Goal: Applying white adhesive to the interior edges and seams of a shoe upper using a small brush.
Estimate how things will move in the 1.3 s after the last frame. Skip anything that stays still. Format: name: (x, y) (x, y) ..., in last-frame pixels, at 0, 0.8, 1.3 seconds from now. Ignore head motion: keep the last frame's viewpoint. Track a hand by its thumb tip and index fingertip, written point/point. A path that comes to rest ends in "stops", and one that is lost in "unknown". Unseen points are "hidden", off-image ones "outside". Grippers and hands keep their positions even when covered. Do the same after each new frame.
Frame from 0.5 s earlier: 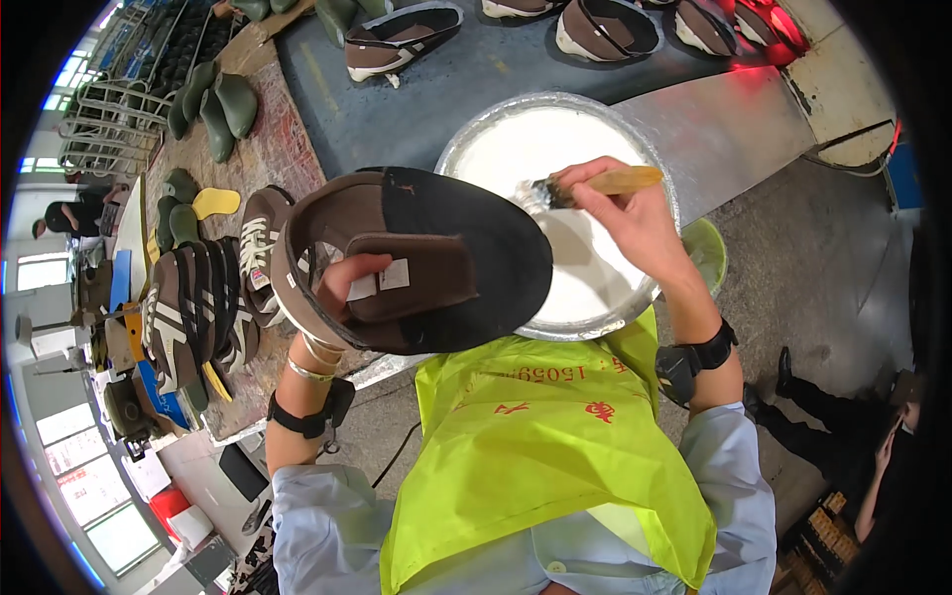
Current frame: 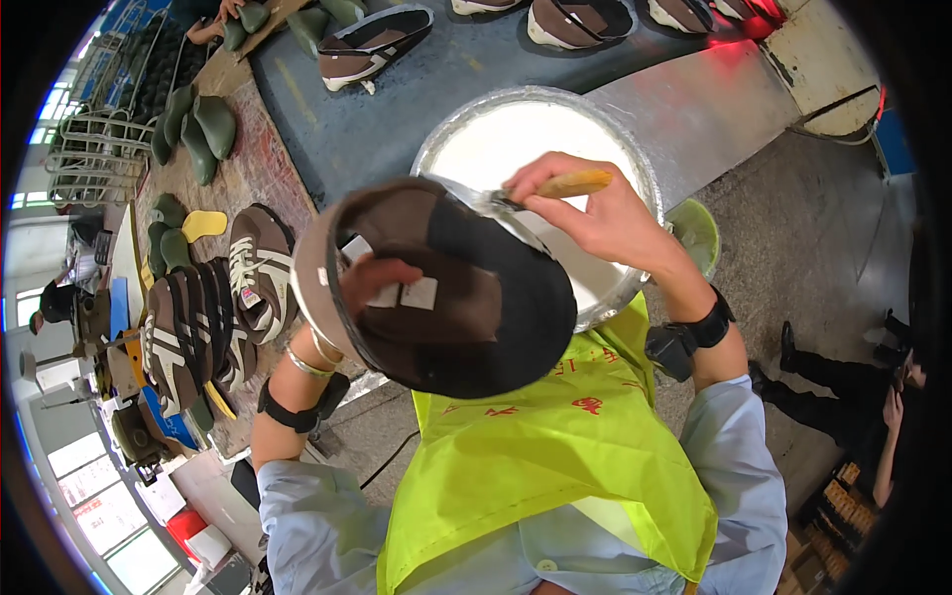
brown and black shoe upper: (434, 289) (409, 259) (452, 253)
small wooden-handled brush: (535, 190) (547, 228) (576, 161)
left hand: (414, 320)/(422, 280) (372, 273)/(348, 242) (439, 298)/(442, 270)
right hand: (536, 203)/(527, 198) (548, 213)/(535, 223) (567, 158)/(559, 155)

